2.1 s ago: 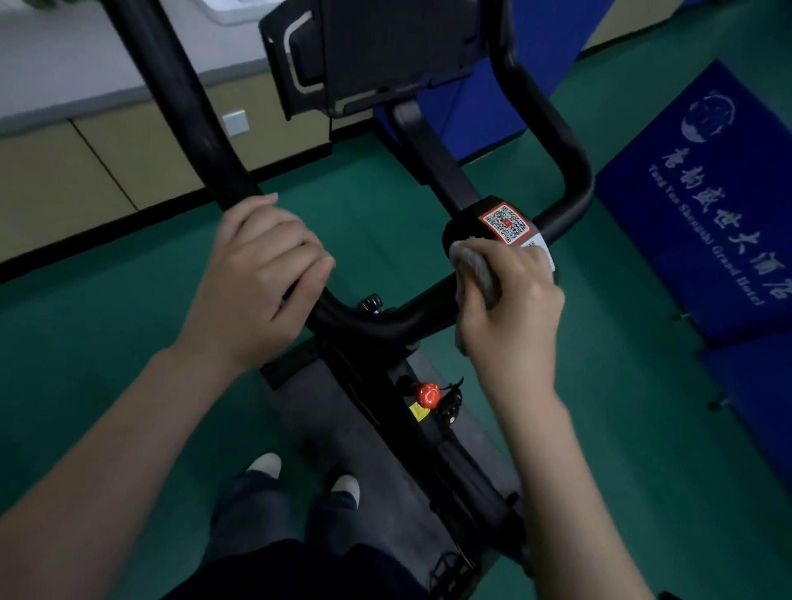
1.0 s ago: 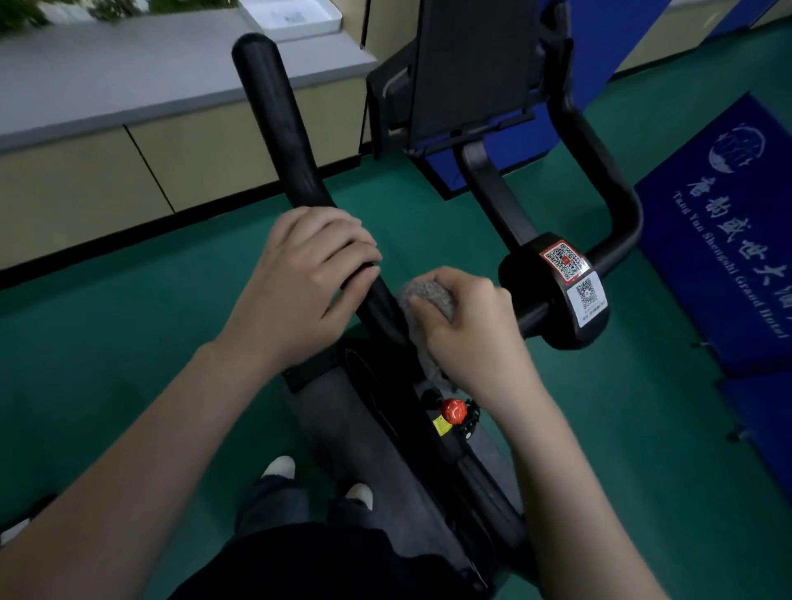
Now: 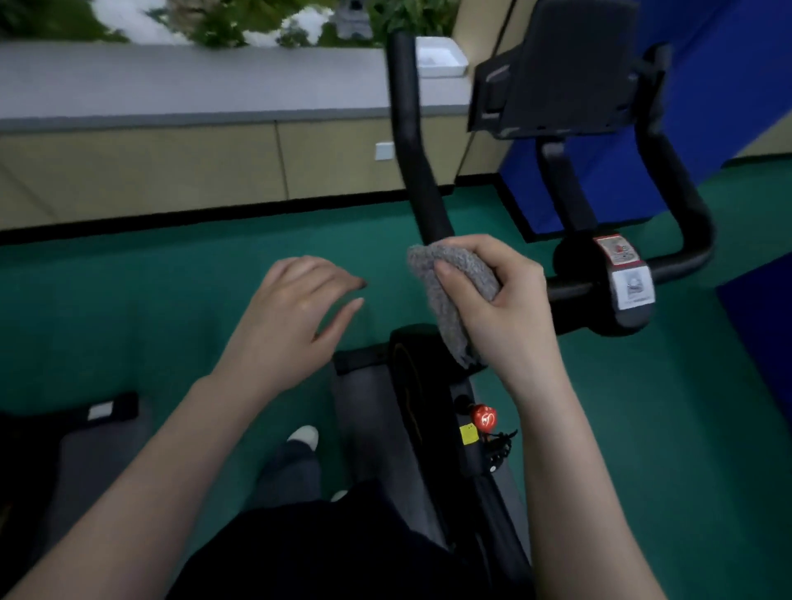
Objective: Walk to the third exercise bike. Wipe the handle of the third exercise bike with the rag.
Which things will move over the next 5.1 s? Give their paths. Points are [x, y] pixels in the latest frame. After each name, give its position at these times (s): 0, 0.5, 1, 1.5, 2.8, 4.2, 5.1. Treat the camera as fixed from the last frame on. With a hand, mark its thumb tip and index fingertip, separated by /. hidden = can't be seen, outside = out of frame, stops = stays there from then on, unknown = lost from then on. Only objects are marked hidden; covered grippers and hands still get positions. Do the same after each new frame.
gray rag: [453, 287] [223, 394] outside outside outside outside outside
left hand: [358, 299]/[356, 288] [158, 465]/[137, 432] outside outside outside outside outside
right hand: [439, 262]/[429, 252] [204, 378]/[182, 380] outside outside unknown

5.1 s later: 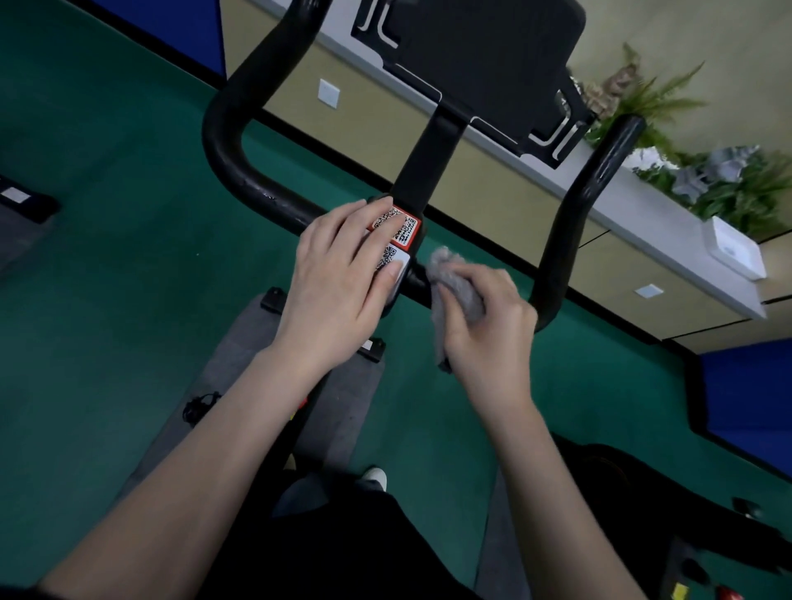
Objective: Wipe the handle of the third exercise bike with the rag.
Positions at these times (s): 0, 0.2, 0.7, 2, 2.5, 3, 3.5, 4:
gray rag: [450, 293] [479, 312] [471, 312] [444, 348] [400, 334] [426, 348] [451, 361] [516, 358]
left hand: [393, 252]/[393, 214] [392, 251]/[391, 213] [424, 274]/[423, 246] [412, 267]/[421, 256] [411, 262]/[424, 258] [413, 262]/[423, 260] [433, 291]/[423, 258] [467, 310]/[453, 278]
right hand: [449, 288]/[445, 271] [477, 305]/[479, 286] [472, 311]/[476, 288] [432, 339]/[454, 319] [398, 313]/[404, 294] [423, 330]/[430, 318] [451, 340]/[460, 338] [517, 345]/[544, 340]

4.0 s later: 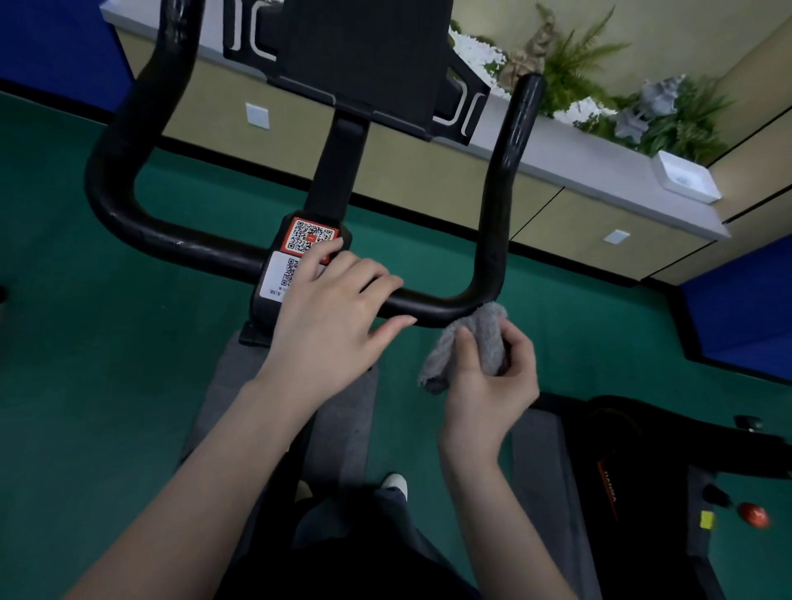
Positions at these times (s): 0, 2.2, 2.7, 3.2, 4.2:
gray rag: [468, 344] [478, 321] [501, 280] [470, 271] [486, 224]
left hand: [407, 308]/[388, 278] [414, 302]/[388, 278] [460, 304]/[434, 294] [467, 302]/[438, 297] [504, 287]/[465, 286]
right hand: [467, 330]/[490, 319] [483, 317]/[493, 301] [496, 291]/[501, 263] [465, 271]/[452, 282] [492, 231]/[478, 221]

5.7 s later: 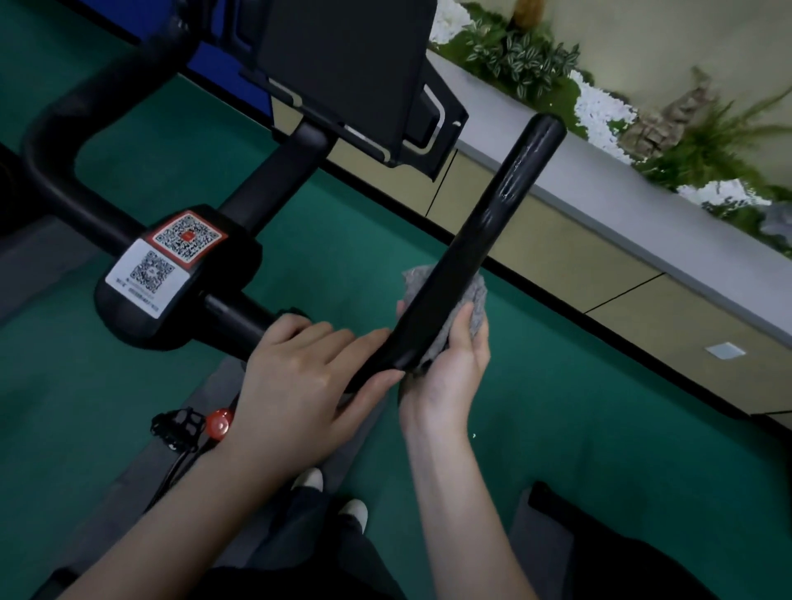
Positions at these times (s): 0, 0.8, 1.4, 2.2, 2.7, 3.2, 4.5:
gray rag: [450, 312] [482, 256] [430, 255] [485, 171] [483, 186] [508, 188] [510, 219]
left hand: [395, 361]/[380, 335] [454, 322]/[420, 298] [446, 322]/[412, 309] [461, 270]/[428, 265] [461, 268]/[432, 257] [481, 259]/[451, 245] [499, 251]/[459, 228]
right hand: [461, 302]/[455, 283] [471, 272]/[483, 242] [447, 244]/[421, 266] [511, 200]/[485, 166] [483, 199]/[479, 187] [506, 207]/[509, 184] [524, 199]/[506, 180]

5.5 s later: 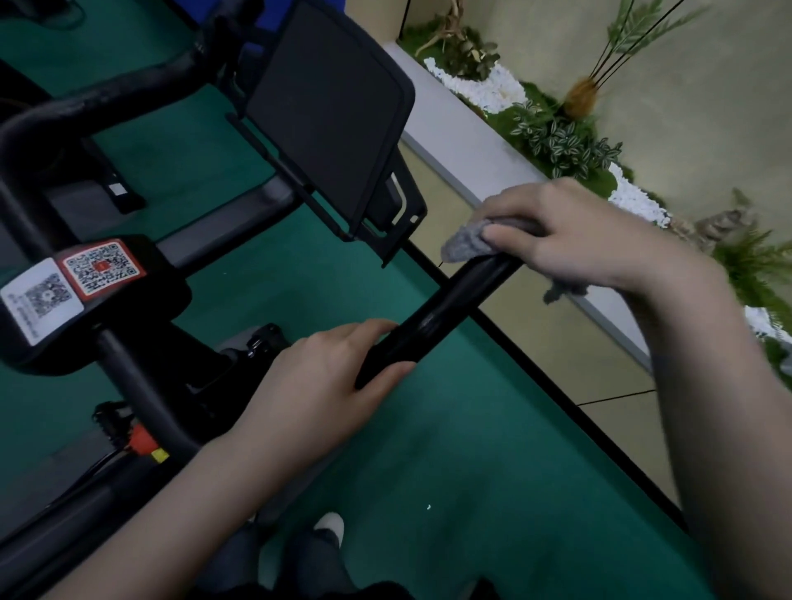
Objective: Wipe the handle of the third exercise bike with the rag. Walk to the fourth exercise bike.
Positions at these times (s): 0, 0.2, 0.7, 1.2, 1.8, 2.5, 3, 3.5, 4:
gray rag: [483, 242] [455, 263] [415, 308] [440, 262] [525, 368] [697, 583] [756, 583] [724, 385] [640, 280]
left hand: [416, 362]/[403, 322] [417, 361]/[402, 322] [414, 360]/[404, 320] [417, 360]/[405, 327] [419, 344]/[410, 298] [624, 508]/[616, 450] [627, 484]/[619, 437] [599, 346]/[589, 316] [538, 291]/[515, 269]
right hand: [484, 230]/[475, 245] [451, 252]/[446, 261] [398, 307]/[396, 304] [435, 257]/[435, 253] [559, 340]/[541, 329] [716, 556]/[706, 541] [776, 561]/[765, 549] [734, 367]/[728, 360] [642, 261]/[634, 258]

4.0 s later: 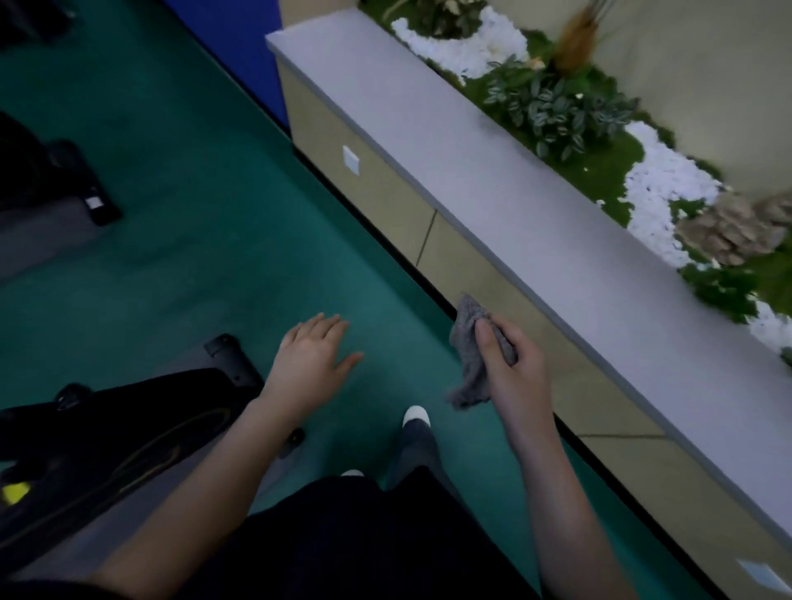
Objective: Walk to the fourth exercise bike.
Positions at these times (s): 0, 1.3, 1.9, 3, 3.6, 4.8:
gray rag: [473, 351] [314, 113] [200, 22] outside outside outside
left hand: [360, 350]/[345, 315] [245, 174]/[217, 165] [167, 118]/[135, 126] outside outside outside
right hand: [477, 322]/[471, 316] [301, 89]/[297, 96] [180, 8]/[176, 10] outside outside outside

